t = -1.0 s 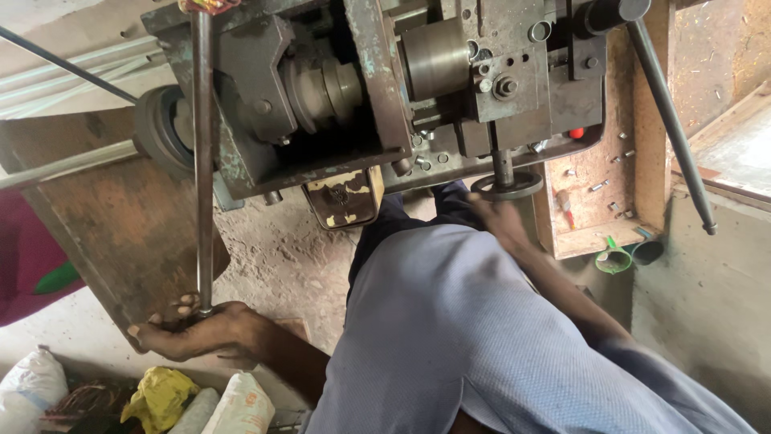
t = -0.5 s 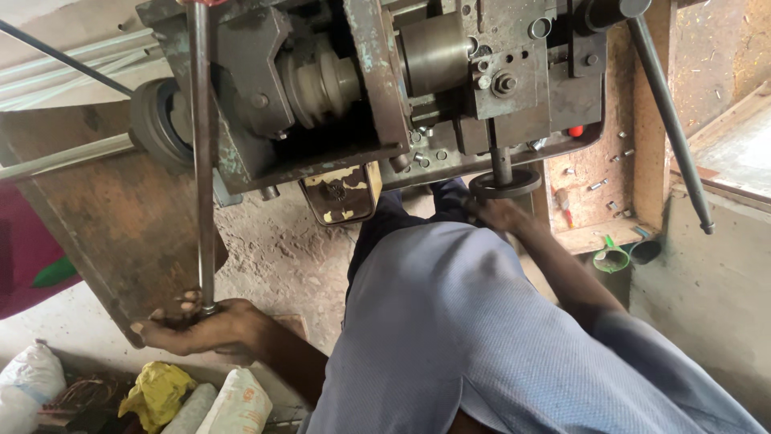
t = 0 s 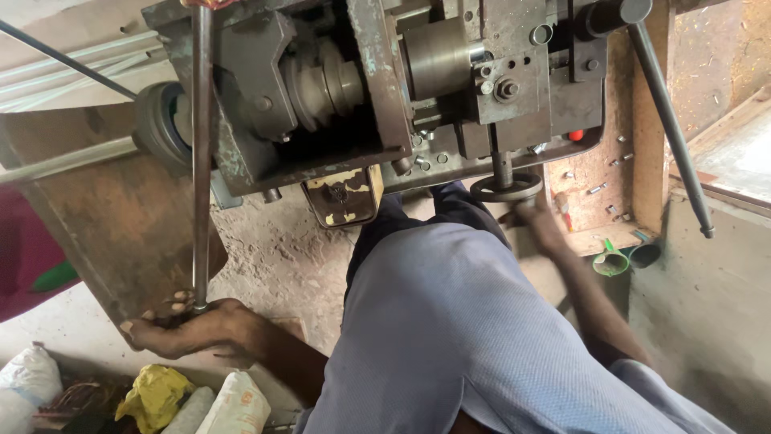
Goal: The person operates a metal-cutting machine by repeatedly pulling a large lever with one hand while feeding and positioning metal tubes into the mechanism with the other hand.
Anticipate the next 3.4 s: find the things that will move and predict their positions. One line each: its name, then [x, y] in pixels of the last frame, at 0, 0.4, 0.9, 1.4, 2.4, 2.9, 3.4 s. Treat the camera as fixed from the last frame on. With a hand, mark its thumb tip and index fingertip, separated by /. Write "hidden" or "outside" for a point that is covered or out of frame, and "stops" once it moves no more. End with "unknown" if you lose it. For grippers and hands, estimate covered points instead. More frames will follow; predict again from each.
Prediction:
left hand: [135, 328]/[140, 308] [127, 326]/[146, 314] [133, 327]/[151, 312] [136, 327]/[158, 314] [137, 321]/[153, 304] [133, 326]/[155, 314] [137, 327]/[158, 312]
right hand: [520, 205]/[517, 194] [526, 187]/[511, 201] [566, 170]/[526, 193] [506, 199]/[504, 211] [505, 217]/[498, 215] [539, 180]/[518, 197] [568, 171]/[532, 199]

